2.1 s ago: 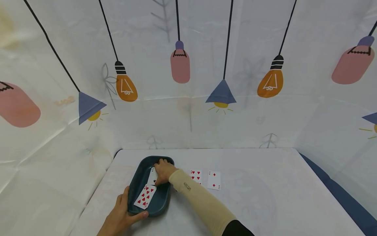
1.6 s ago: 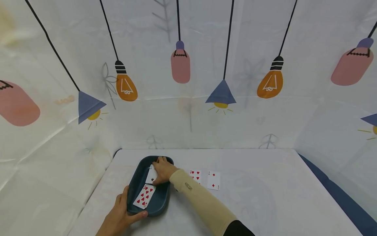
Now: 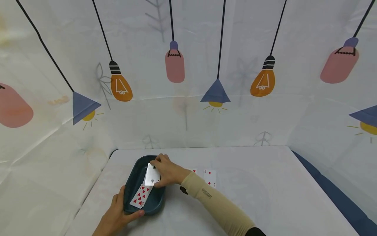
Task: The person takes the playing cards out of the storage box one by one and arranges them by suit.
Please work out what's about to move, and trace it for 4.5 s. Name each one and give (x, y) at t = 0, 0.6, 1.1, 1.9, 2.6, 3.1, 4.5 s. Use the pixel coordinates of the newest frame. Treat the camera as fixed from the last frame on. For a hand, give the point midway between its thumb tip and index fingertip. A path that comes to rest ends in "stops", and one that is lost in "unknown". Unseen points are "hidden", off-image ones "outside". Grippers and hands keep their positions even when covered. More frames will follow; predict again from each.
two of spades playing card: (153, 175) (162, 174) (175, 171) (191, 170) (210, 171) (219, 174) (227, 180)
right hand: (151, 176) (160, 175) (173, 172) (191, 172) (210, 173) (220, 175) (228, 182)

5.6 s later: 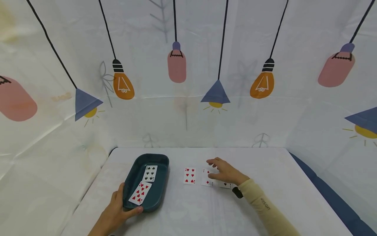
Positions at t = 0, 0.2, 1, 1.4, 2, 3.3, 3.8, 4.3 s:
right hand: (209, 171) (202, 172) (183, 173) (174, 167) (163, 158) (150, 166) (149, 171) (147, 174)

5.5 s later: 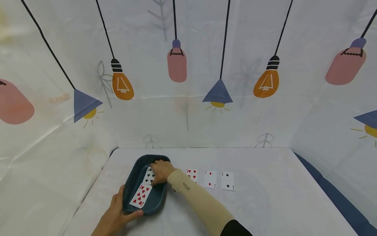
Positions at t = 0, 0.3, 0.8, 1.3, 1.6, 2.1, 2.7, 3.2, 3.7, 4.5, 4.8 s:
seven of clubs playing card: (150, 175) (149, 175) (148, 173) (149, 172) (149, 171) (151, 173) (155, 172) (164, 170) (178, 170) (197, 171) (205, 171)
right hand: (150, 178) (149, 176) (147, 174) (148, 172) (149, 173) (150, 174) (153, 173) (162, 171) (178, 171) (197, 172) (204, 173)

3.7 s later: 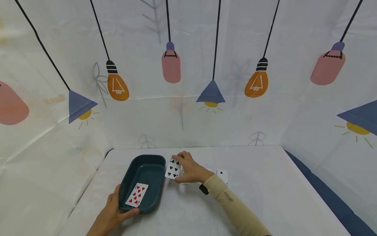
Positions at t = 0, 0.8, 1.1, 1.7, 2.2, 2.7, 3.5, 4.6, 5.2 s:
seven of clubs playing card: (173, 168) (192, 169) (199, 169) (208, 172) (220, 174) (230, 176) (239, 180) stops
right hand: (173, 170) (192, 170) (198, 170) (208, 173) (221, 175) (231, 179) (241, 183) (240, 183) (230, 170)

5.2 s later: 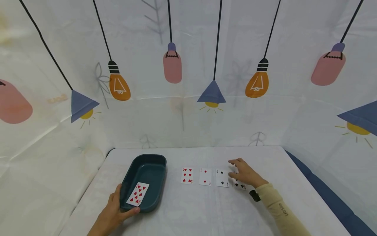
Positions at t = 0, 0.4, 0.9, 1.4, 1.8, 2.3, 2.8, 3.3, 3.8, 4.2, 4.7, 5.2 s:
right hand: (231, 170) (223, 169) (216, 167) (203, 168) (195, 170) (184, 172) (168, 177) (156, 178) (148, 177) (142, 182) (134, 185) (131, 184)

